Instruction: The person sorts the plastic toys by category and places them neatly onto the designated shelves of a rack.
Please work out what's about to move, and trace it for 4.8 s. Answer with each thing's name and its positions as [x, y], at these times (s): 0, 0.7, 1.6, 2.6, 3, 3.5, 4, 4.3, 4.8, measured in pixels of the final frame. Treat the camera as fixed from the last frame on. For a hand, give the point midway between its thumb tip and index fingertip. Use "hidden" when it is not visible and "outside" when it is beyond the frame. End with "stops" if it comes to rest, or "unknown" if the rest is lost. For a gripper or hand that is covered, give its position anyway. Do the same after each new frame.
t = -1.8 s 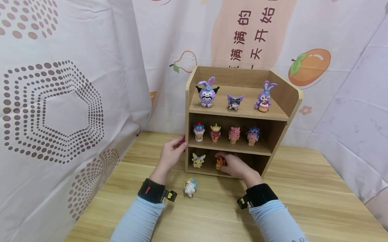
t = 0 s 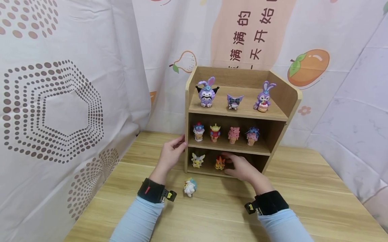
right hand: [227, 162] [235, 167] [234, 169] [210, 178] [201, 185] [194, 189] [190, 191] [188, 192] [187, 193]

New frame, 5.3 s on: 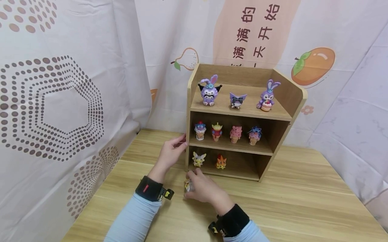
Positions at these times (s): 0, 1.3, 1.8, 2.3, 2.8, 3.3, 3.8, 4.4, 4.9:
white-hooded yellow Pikachu figurine: [189, 186] [195, 181] [200, 180] [209, 176] [224, 176] [239, 174] [247, 172] [246, 171] [243, 166]
right hand: [188, 189] [196, 184] [200, 181] [209, 177] [225, 176] [241, 174] [251, 172] [249, 169] [245, 163]

